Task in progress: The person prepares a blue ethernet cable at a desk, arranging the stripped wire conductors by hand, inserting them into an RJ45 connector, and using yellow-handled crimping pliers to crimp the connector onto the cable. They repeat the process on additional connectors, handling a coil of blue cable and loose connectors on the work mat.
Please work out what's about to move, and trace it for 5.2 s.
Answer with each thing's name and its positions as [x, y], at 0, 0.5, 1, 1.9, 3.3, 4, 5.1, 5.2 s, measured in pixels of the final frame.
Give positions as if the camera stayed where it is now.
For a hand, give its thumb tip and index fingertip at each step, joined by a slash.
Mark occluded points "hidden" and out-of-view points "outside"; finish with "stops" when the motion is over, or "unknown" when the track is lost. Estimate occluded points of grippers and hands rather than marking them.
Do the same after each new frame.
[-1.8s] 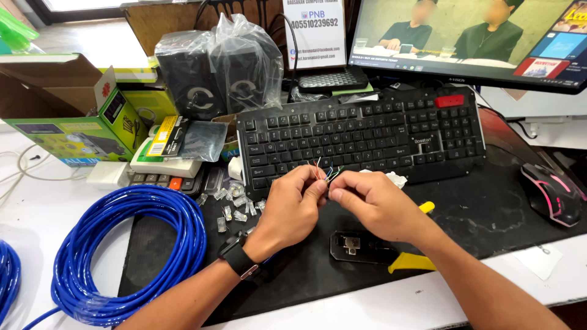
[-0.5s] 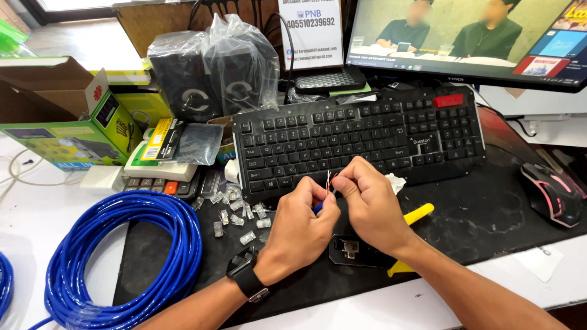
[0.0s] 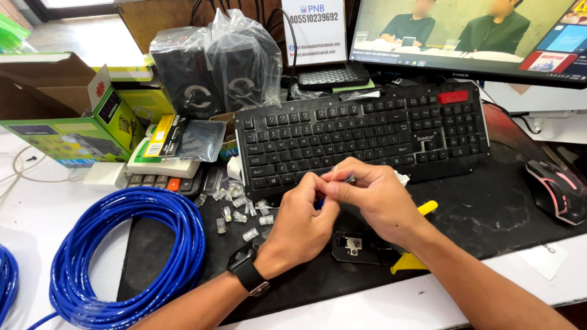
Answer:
blue ethernet cable: [320, 200] [322, 200] [323, 183] [321, 199] [332, 198] stops
left hand: [336, 196]/[329, 196] [335, 192]/[328, 198] [328, 185]/[325, 190] [331, 194]/[328, 202] [337, 199]/[332, 210] [342, 192]/[342, 195] stops
right hand: [330, 188]/[324, 184] [337, 177]/[336, 191] [330, 181]/[324, 186] [353, 168]/[342, 174] [345, 182]/[352, 193] [346, 175]/[354, 187] [343, 173]/[349, 187] [342, 174]/[348, 187]

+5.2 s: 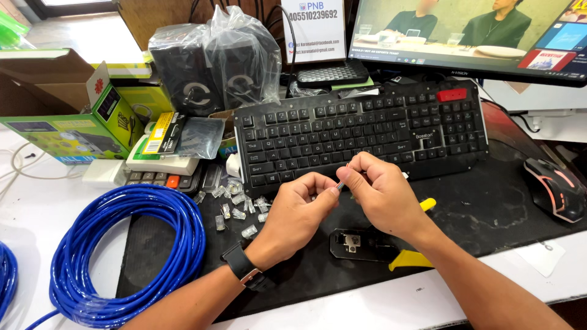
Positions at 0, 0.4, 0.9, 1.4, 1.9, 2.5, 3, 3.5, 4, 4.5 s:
left hand: [337, 190]/[338, 194] [336, 190]/[328, 198] [331, 187]/[325, 195] [336, 192]/[325, 202] [334, 190]/[327, 200] [334, 190]/[333, 196] [335, 190]/[334, 196] [329, 189]/[329, 192] stops
right hand: [341, 172]/[347, 185] [337, 180]/[349, 189] [333, 180]/[337, 188] [337, 182]/[346, 188] [339, 174]/[344, 190] [341, 171]/[345, 188] [341, 170]/[345, 188] [345, 189]/[337, 185] stops

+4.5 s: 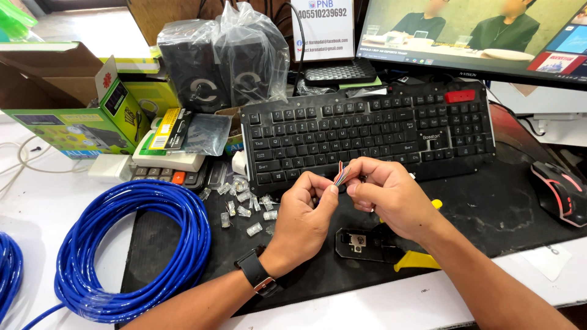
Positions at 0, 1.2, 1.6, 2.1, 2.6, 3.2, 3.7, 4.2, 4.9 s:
yellow-handled crimping pliers: [389, 249] [389, 249] [389, 249] [390, 249] [412, 210] [361, 161] [350, 174] stops
left hand: [335, 188]/[335, 192] [339, 193]/[337, 199] [340, 192]/[337, 198] [337, 190]/[334, 196] [331, 183]/[330, 191] [347, 194]/[344, 198] [343, 192]/[342, 194] [342, 194]/[341, 194] [327, 182]/[337, 197]
right hand: [351, 187]/[345, 185] [342, 182]/[352, 194] [349, 190]/[350, 185] [418, 287]/[382, 215] [440, 245]/[403, 196] [371, 170]/[352, 167] [366, 211]/[348, 187] [357, 215]/[351, 195] [349, 210]/[344, 191]

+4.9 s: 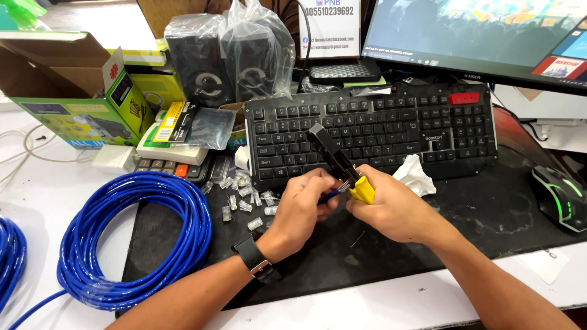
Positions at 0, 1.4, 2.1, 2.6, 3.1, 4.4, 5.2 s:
blue ethernet cable: [330, 194] [331, 194] [330, 198] [326, 200] [283, 186] [273, 181] [322, 197]
yellow-handled crimping pliers: [349, 174] [349, 176] [349, 178] [359, 170] [353, 214] [351, 228] [351, 228]
clear RJ45 connector: hidden hidden hidden hidden hidden [297, 201] [344, 181]
left hand: [328, 179]/[337, 195] [343, 190]/[340, 196] [343, 194]/[339, 200] [341, 195]/[336, 200] [291, 179]/[290, 189] [278, 177]/[277, 187] [328, 195]/[324, 202]
right hand: [349, 208]/[345, 190] [342, 206]/[345, 197] [345, 207]/[344, 198] [356, 210]/[354, 186] [368, 250]/[355, 190] [308, 209]/[306, 199] [341, 190]/[342, 176]

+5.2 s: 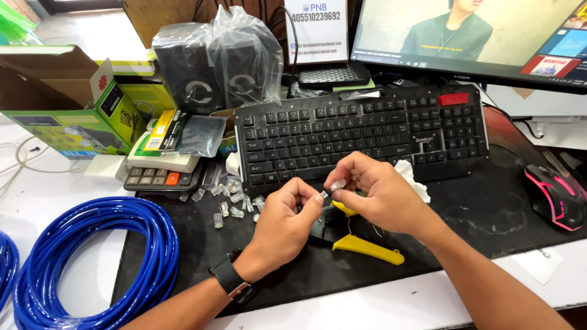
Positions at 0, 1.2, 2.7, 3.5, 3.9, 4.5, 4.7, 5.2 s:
blue ethernet cable: [316, 201] [316, 206] [314, 208] [317, 212] [319, 216] [322, 214] stops
clear RJ45 connector: [337, 185] [343, 186] [333, 196] [335, 202] [334, 206] [332, 208] [330, 208] [331, 203]
left hand: [321, 199]/[318, 206] [325, 202]/[323, 208] [328, 203]/[324, 208] [328, 209]/[314, 197] [328, 213]/[315, 201] [320, 217]/[313, 198] [315, 212]/[311, 196] [320, 205]/[321, 207]
right hand: [334, 193]/[335, 180] [346, 194]/[343, 184] [346, 192]/[335, 187] [348, 197]/[336, 195] [347, 201]/[334, 198] [345, 204]/[332, 201] [343, 204]/[329, 200] [344, 196]/[332, 196]

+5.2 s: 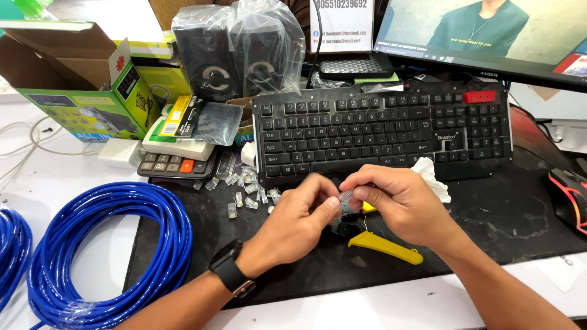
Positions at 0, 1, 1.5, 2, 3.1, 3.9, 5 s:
blue ethernet cable: [334, 206] [333, 204] [334, 203] [333, 203] [330, 194] [297, 220] [335, 185]
clear RJ45 connector: [345, 198] [344, 195] [344, 195] [344, 194] [330, 186] [294, 157] [322, 167]
left hand: [334, 200]/[334, 202] [337, 201]/[334, 218] [337, 201]/[336, 216] [335, 200]/[335, 217] [339, 196]/[343, 194] [291, 157]/[298, 168] [314, 167]/[327, 156]
right hand: [358, 192]/[346, 191] [359, 192]/[342, 189] [359, 191]/[341, 188] [359, 191]/[340, 187] [348, 194]/[330, 186] [302, 211]/[310, 209] [338, 192]/[329, 197]

